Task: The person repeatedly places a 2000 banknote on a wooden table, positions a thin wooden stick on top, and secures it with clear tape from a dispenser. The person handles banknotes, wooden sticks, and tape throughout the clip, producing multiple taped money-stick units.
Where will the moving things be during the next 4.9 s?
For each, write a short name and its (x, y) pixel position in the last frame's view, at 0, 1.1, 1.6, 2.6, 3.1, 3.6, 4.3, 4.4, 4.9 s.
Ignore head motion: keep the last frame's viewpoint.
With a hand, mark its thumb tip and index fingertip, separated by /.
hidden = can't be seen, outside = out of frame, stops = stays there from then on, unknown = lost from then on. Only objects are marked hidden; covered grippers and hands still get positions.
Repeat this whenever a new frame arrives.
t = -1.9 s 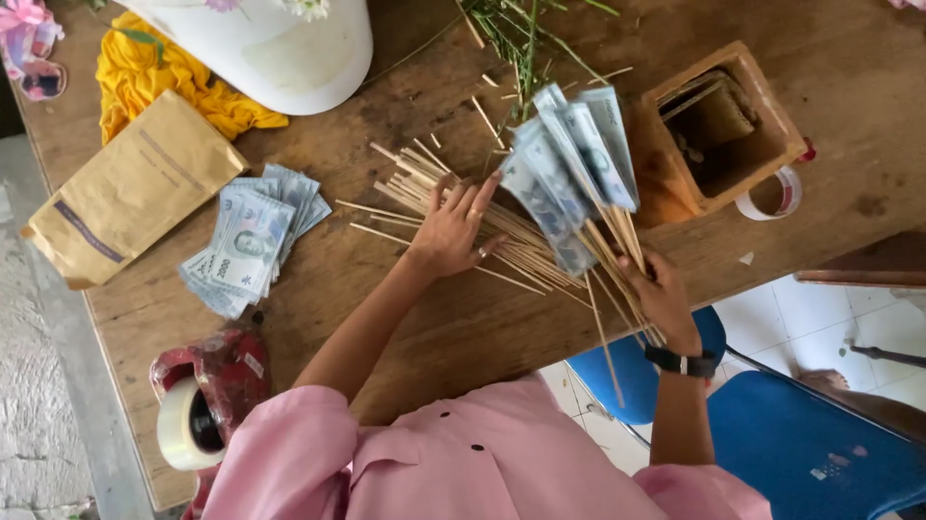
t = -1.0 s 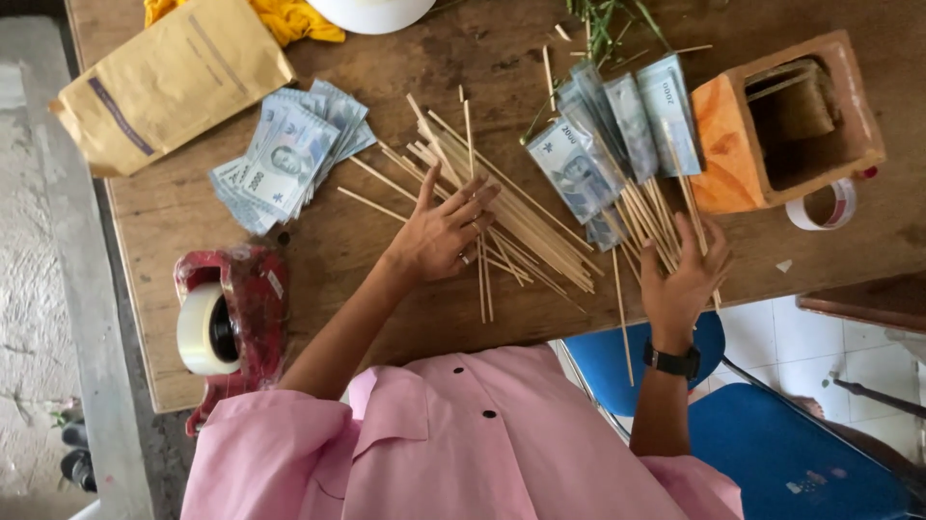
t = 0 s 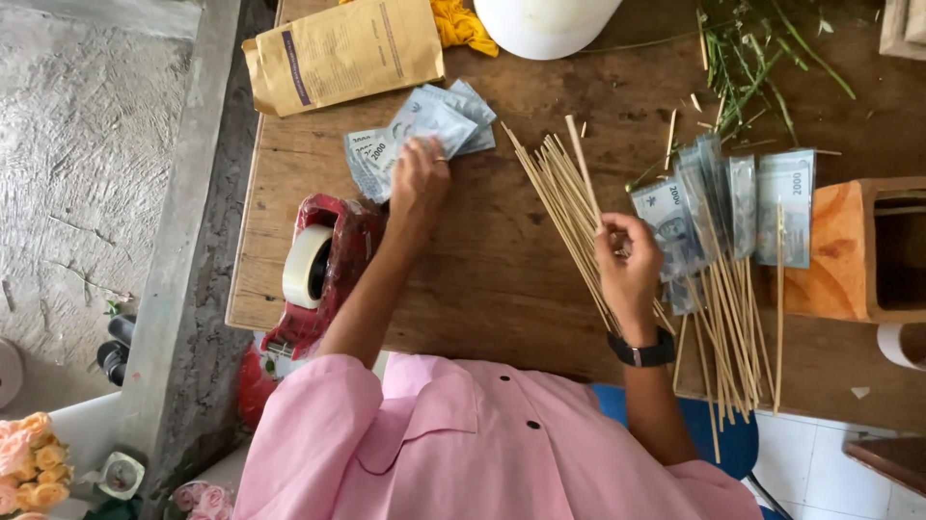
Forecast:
thin wooden stick: (593, 202) (595, 260) (608, 264) (585, 271) (587, 285) (591, 289) (591, 290) (588, 287) (578, 281)
2000 banknote in clear sleeve: (428, 133) (375, 85) (472, 173) (505, 203) (520, 222) (530, 226) (535, 224) (535, 224) (527, 220)
red tape dispenser: (321, 272) (321, 272) (321, 272) (321, 272) (321, 272) (321, 272) (321, 272) (321, 272) (385, 234)
left hand: (432, 151)/(426, 140) (369, 101)/(377, 100) (444, 155)/(464, 132) (482, 216)/(506, 188) (507, 228)/(520, 188) (511, 238)/(512, 193) (468, 251)/(466, 234) (368, 256)/(370, 250) (353, 283)/(351, 291)
right hand: (604, 232)/(606, 218) (586, 253)/(585, 241) (598, 254)/(598, 241) (584, 268)/(579, 258) (554, 254)/(553, 247) (556, 258)/(555, 249) (559, 253)/(557, 254) (558, 252)/(555, 256) (549, 247)/(547, 251)

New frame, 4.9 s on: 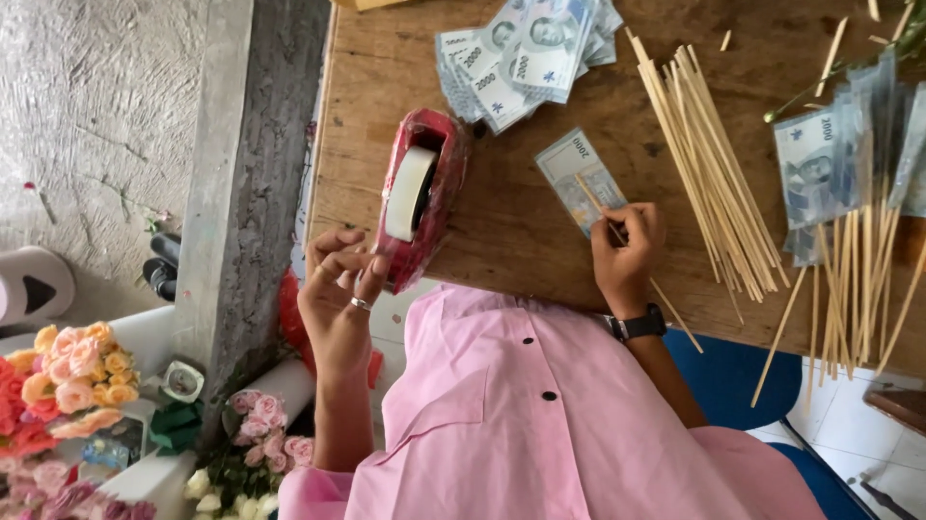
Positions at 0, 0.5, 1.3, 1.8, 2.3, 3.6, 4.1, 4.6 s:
thin wooden stick: (637, 260) (635, 261) (639, 262) (642, 262) (638, 260) (646, 252) (640, 245) (648, 243)
2000 banknote in clear sleeve: (583, 183) (581, 181) (586, 182) (580, 179) (580, 177) (583, 170) (588, 164) (594, 160)
left hand: (385, 259)/(382, 266) (338, 295)/(339, 288) (577, 177)/(569, 160) (581, 176)/(559, 174) (566, 178)/(561, 177) (374, 254)/(376, 256) (382, 287)/(393, 283) (470, 228)/(472, 190)
right hand: (605, 217)/(604, 222) (602, 214)/(601, 218) (603, 217)/(602, 217) (603, 214)/(603, 218) (604, 217)/(602, 220) (606, 205)/(607, 210) (610, 201)/(608, 203) (614, 197)/(615, 197)

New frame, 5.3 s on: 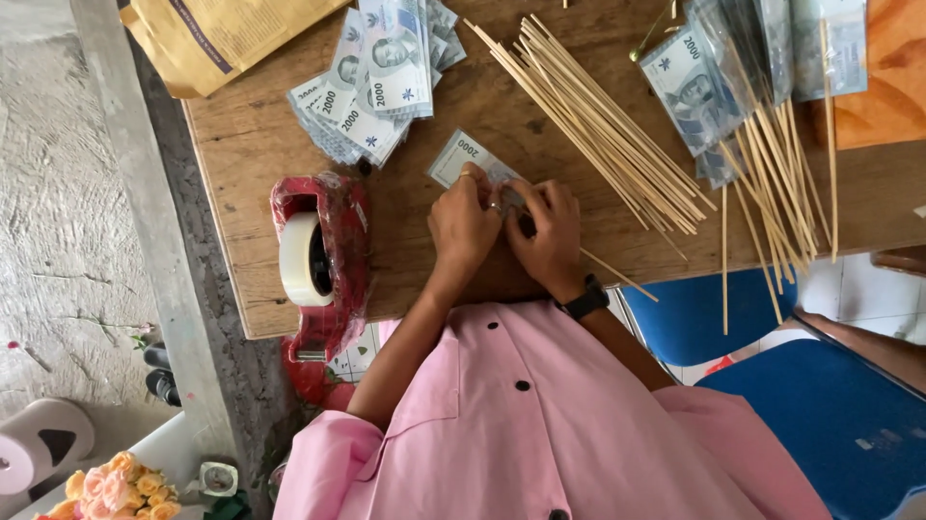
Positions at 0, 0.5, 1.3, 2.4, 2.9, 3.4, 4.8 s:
thin wooden stick: (569, 241) (573, 243) (546, 222) (550, 223) (581, 225) (582, 222) (574, 223)
2000 banknote in clear sleeve: (482, 173) (485, 177) (466, 162) (469, 163) (484, 152) (486, 155) (490, 164)
red tape dispenser: (321, 263) (321, 263) (309, 234) (324, 242) stops
left hand: (496, 189)/(482, 193) (485, 203)/(484, 200) (277, 298)/(291, 309) (472, 221)/(455, 182) (520, 186)/(508, 176) (523, 184)/(508, 181) (383, 261)/(382, 247)
right hand: (514, 208)/(508, 183) (519, 213)/(513, 183) (488, 204)/(501, 174) (498, 214)/(512, 172) (515, 211)/(537, 162) (515, 212)/(533, 174) (515, 207)/(534, 177)

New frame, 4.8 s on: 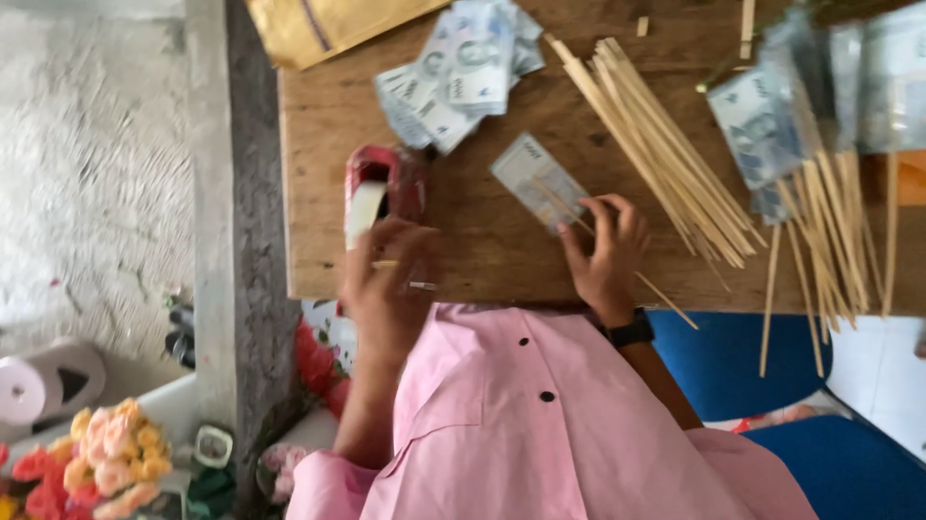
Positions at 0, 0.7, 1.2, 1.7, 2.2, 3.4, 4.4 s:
thin wooden stick: (613, 251) (600, 247) (607, 251) (623, 260) (632, 261) (620, 259) (598, 252)
2000 banknote in clear sleeve: (541, 183) (534, 182) (537, 185) (551, 191) (558, 204) (539, 178) (533, 184)
left hand: (433, 250)/(435, 236) (348, 330)/(353, 339) (288, 318)/(288, 315) (559, 210)/(551, 189) (560, 215)/(560, 189) (558, 226)/(565, 205) (333, 340)/(340, 332)
right hand: (559, 227)/(581, 202) (557, 221)/(571, 200) (562, 224)/(575, 203) (566, 225)/(586, 204) (574, 225)/(576, 209) (563, 229)/(579, 212) (557, 223)/(551, 203)

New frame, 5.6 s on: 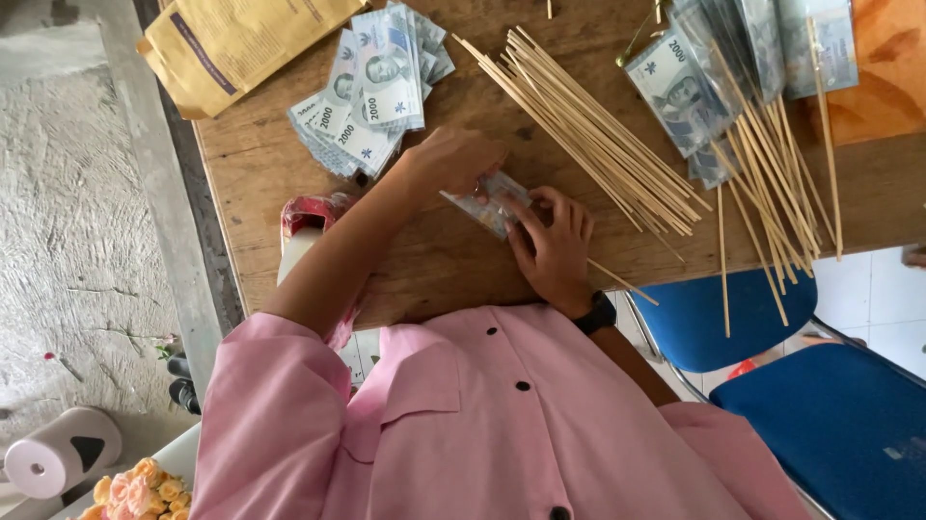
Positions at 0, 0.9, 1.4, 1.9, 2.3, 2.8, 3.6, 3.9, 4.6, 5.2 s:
thin wooden stick: (573, 248) (565, 240) (544, 234) (541, 234) (530, 238) (548, 230) (554, 233) (554, 231) (559, 230) (550, 235)
2000 banknote in clear sleeve: (488, 195) (483, 184) (467, 175) (468, 175) (458, 184) (479, 174) (471, 176) (478, 174) (474, 168) (472, 177)
left hand: (484, 196)/(488, 174) (442, 197)/(439, 183) (266, 302)/(277, 318) (279, 370)/(274, 374) (198, 361)/(216, 353) (492, 199)/(500, 144) (438, 110)/(457, 119) (483, 190)/(484, 194) (499, 195)/(495, 186) (451, 280)/(456, 262)
right hand: (508, 222)/(501, 193) (506, 222)/(501, 198) (490, 218)/(496, 186) (486, 218)/(496, 187) (477, 227)/(486, 195) (488, 215)/(505, 172) (497, 216)/(500, 196) (492, 214)/(502, 206) (493, 212)/(515, 210) (495, 221)/(502, 207)

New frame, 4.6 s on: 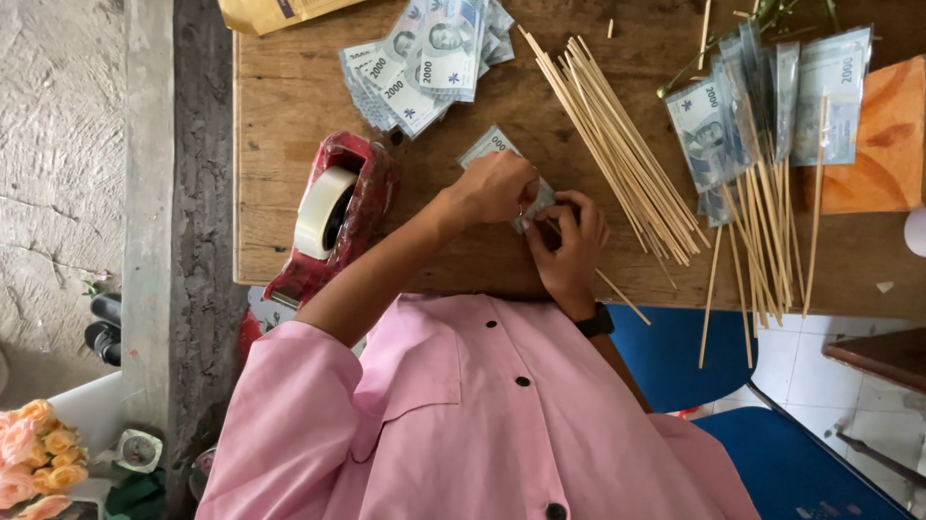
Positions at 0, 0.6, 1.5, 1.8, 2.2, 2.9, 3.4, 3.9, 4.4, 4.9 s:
thin wooden stick: (579, 251) (569, 254) (561, 254) (565, 264) (576, 269) (581, 271) (590, 271) (782, 289) (805, 244) (805, 244)
2000 banknote in clear sleeve: (506, 176) (504, 185) (498, 188) (501, 196) (512, 200) (514, 202) (518, 198) (800, 150) (826, 137) (826, 137)
left hand: (524, 207)/(521, 198) (485, 270)/(494, 255) (272, 331)/(273, 336) (213, 310)/(224, 300) (496, 211)/(504, 181) (499, 200)/(505, 196) (522, 230)/(531, 212) (466, 178)/(473, 173) (466, 173)/(464, 163) (434, 92)/(434, 91)
right hand: (523, 220)/(543, 223) (522, 228)/(532, 217) (515, 230)/(521, 218) (521, 239)/(526, 229) (524, 237)/(537, 221) (540, 234)/(560, 218) (554, 238)/(568, 239) (801, 250)/(795, 237) (641, 185)/(665, 168) (693, 187)/(700, 175)

